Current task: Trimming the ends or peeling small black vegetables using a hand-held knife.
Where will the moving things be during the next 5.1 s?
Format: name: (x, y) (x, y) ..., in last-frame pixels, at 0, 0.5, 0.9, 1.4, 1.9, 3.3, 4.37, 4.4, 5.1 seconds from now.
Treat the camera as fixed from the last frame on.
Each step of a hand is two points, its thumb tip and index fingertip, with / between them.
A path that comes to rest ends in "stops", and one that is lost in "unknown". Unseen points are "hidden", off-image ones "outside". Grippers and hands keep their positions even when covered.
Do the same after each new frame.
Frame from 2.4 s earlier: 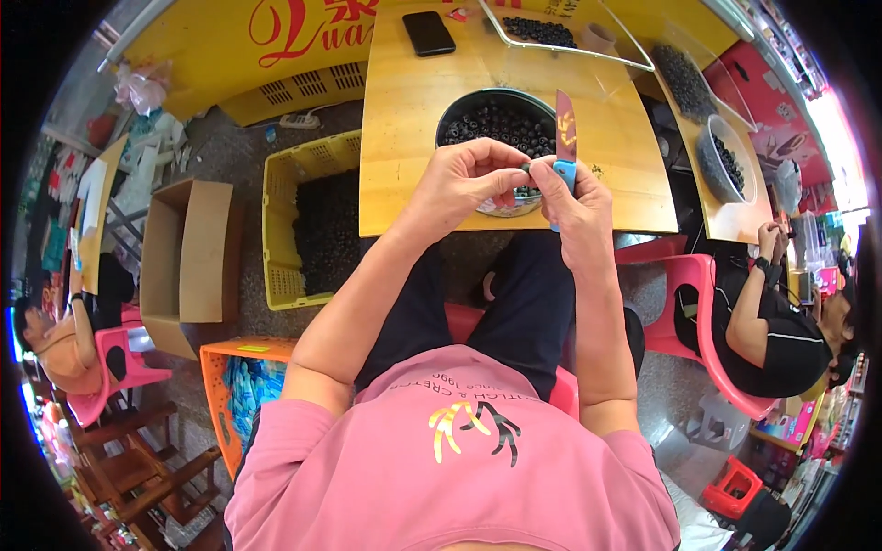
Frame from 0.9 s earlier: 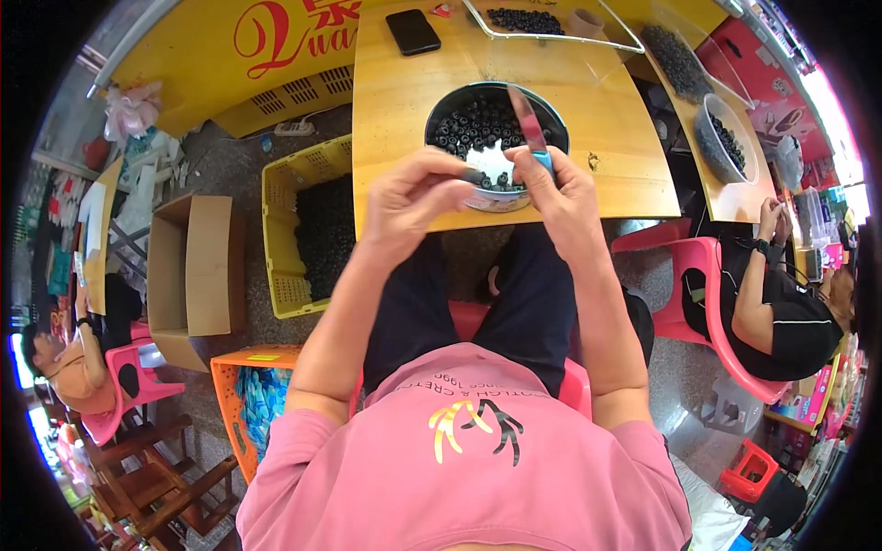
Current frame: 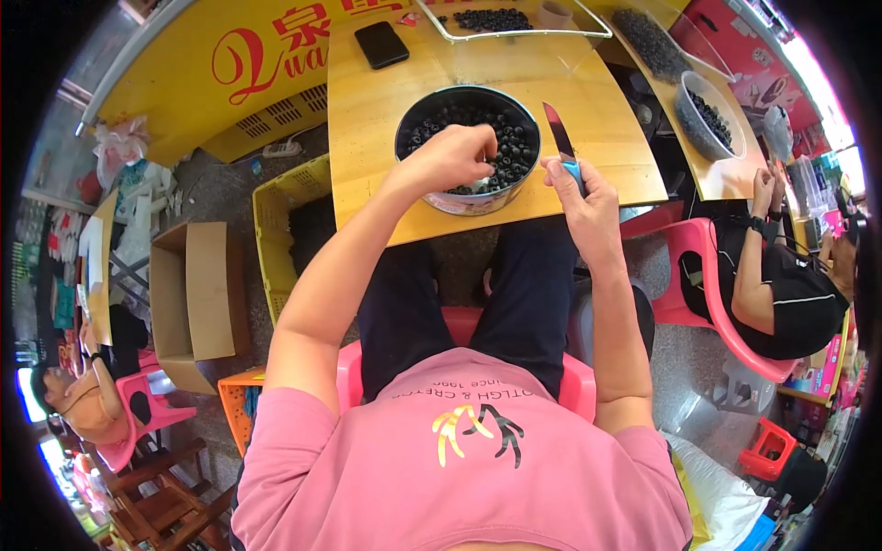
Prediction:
small knife with blue handle: (566, 156) (522, 148) (514, 146) (505, 144) (505, 145) (537, 148) (537, 151) (536, 150) (530, 136)
left hand: (485, 172)/(486, 159) (482, 168)/(476, 153) (476, 176)/(480, 157) (470, 178)/(472, 166) (466, 177)/(467, 170) (404, 166)/(403, 155) (453, 175)/(463, 172) (457, 172)/(468, 167) (488, 165)/(491, 152)
right hand: (553, 166)/(545, 163) (499, 166)/(493, 159) (494, 164)/(489, 161) (485, 160)/(480, 163) (488, 163)/(486, 160) (530, 155)/(537, 157) (531, 161)/(534, 160) (530, 161)/(533, 160) (506, 149)/(502, 152)

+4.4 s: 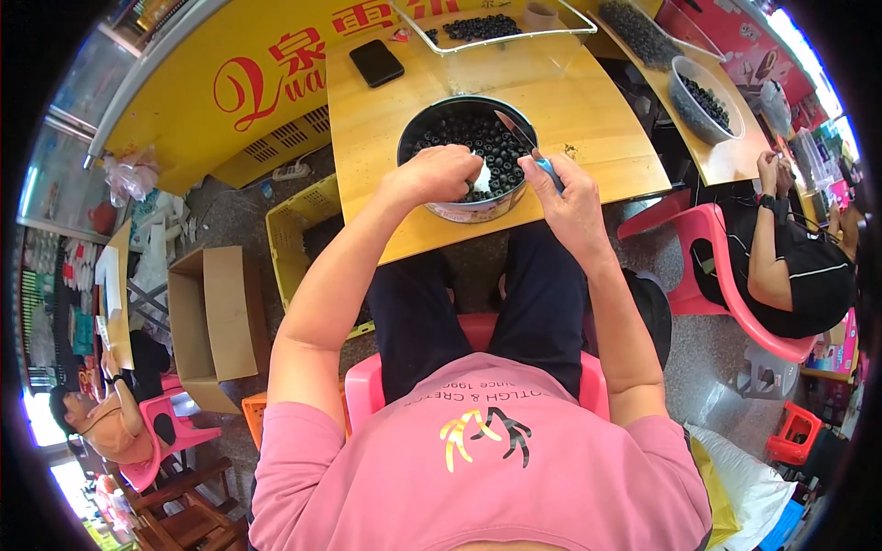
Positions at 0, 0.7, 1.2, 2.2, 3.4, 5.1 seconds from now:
small knife with blue handle: (533, 153) (525, 140) (504, 150) (490, 156) (545, 150) (521, 150)
small round black vegetable: hidden (490, 164) (477, 168) (464, 184) hidden hidden
left hand: (461, 181)/(471, 175) (488, 171)/(489, 159) (474, 178)/(476, 169) (461, 197)/(462, 184) (454, 187)/(454, 178) (478, 180)/(474, 162)
right hand: (528, 164)/(532, 163) (503, 155)/(500, 157) (495, 171)/(497, 166) (474, 173)/(467, 169) (531, 163)/(522, 162) (497, 166)/(486, 158)

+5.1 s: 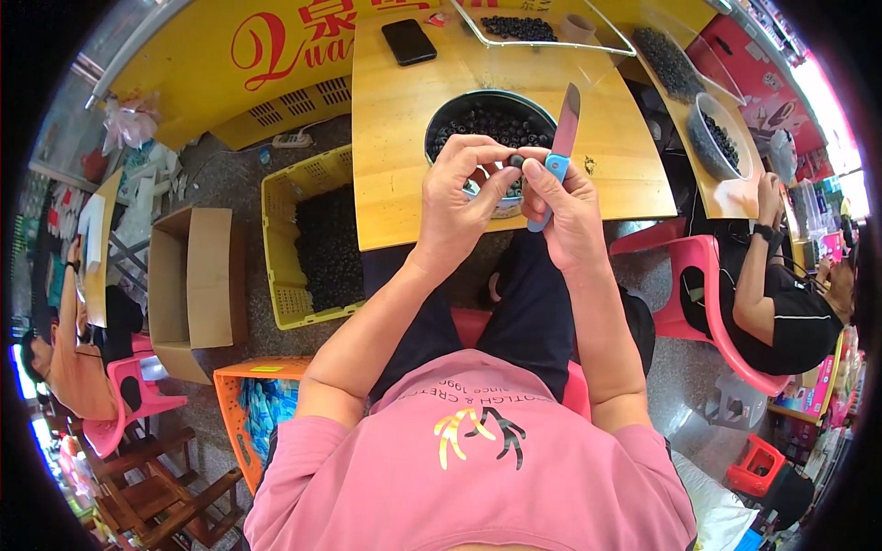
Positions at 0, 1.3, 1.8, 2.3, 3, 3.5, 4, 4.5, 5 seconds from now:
small knife with blue handle: (560, 154) (524, 172) (547, 150) (543, 159) (568, 160) (572, 158) (559, 155) (561, 156) (526, 168)
small round black vegetable: (517, 161) (506, 167) (515, 185) (501, 171) hidden hidden hidden hidden hidden
left hand: (510, 175)/(510, 156) (502, 174)/(501, 158) (508, 190)/(507, 173) (497, 183)/(495, 166) (450, 152)/(451, 144) (513, 175)/(508, 162) (520, 179)/(512, 165) (515, 183)/(514, 173) (497, 172)/(499, 163)
right hand: (534, 165)/(523, 155) (534, 179)/(534, 162) (545, 159)/(546, 146) (521, 168)/(508, 168) (556, 166)/(543, 165) (555, 165)/(546, 163) (534, 169)/(527, 166) (536, 172)/(530, 168) (525, 181)/(523, 170)

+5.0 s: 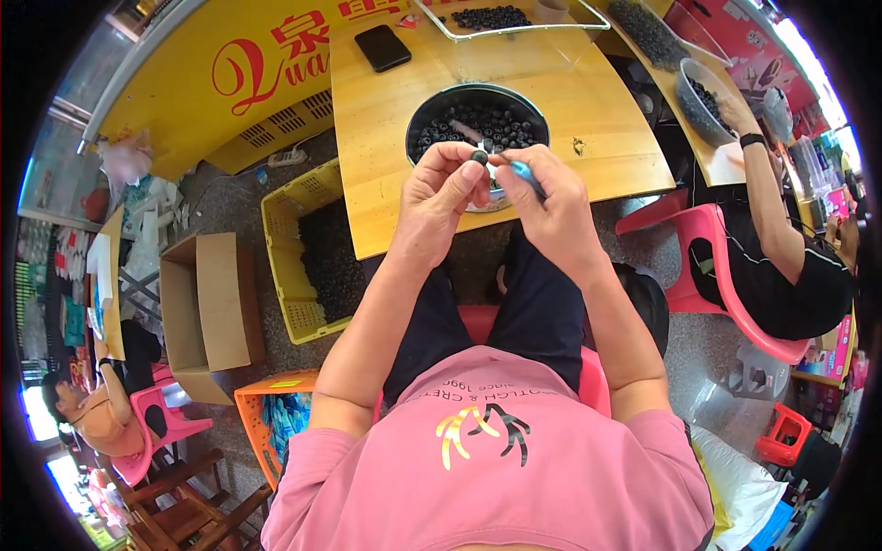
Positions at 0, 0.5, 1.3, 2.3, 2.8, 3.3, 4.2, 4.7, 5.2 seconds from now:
small knife with blue handle: (504, 158) (501, 164) (493, 151) (569, 145) (548, 132) (541, 135) (513, 157) (509, 158) (517, 145)
small round black vegetable: (478, 157) (473, 158) (462, 181) hidden hidden hidden hidden hidden hidden
small round black vegetable: hidden hidden hidden hidden (514, 157) (503, 154) (489, 145) (489, 150) (477, 145)
left hand: (474, 167)/(476, 157) (472, 164)/(470, 153) (452, 188)/(450, 174) (482, 173)/(487, 168) (516, 169)/(510, 144) (507, 163)/(500, 148) (486, 153)/(485, 142) (487, 159)/(486, 144) (475, 157)/(474, 145)
right hand: (505, 172)/(502, 160) (511, 173)/(510, 156) (485, 164)/(468, 160) (552, 154)/(543, 152) (524, 142)/(518, 138) (518, 146)/(510, 143) (514, 164)/(514, 148) (520, 165)/(518, 148) (526, 157)/(524, 139)

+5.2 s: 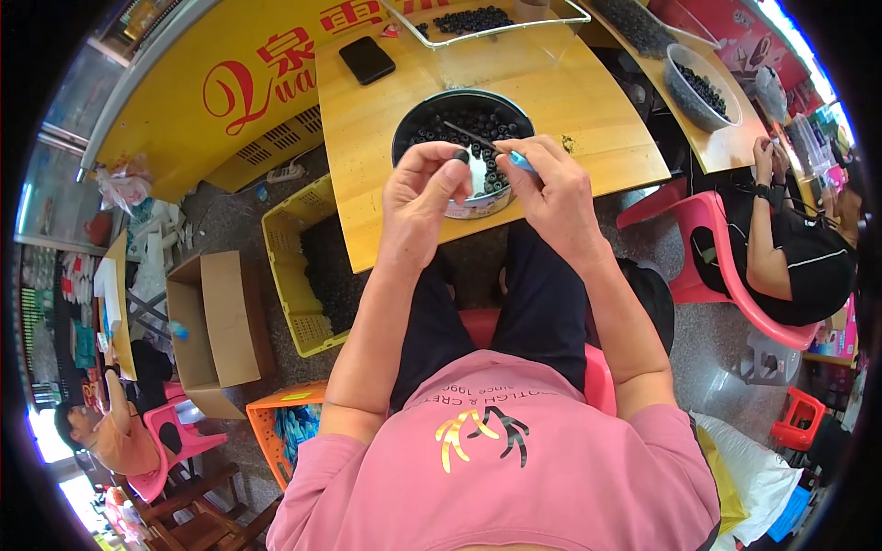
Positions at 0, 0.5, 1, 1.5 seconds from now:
small knife with blue handle: (502, 152) (535, 148) (541, 156) (517, 143)
left hand: (459, 168)/(458, 156) (339, 189)/(332, 180) (461, 155)/(462, 145) (490, 167)/(483, 145)
right hand: (511, 163)/(509, 145) (535, 160)/(536, 151) (538, 168)/(539, 158) (498, 159)/(491, 156)

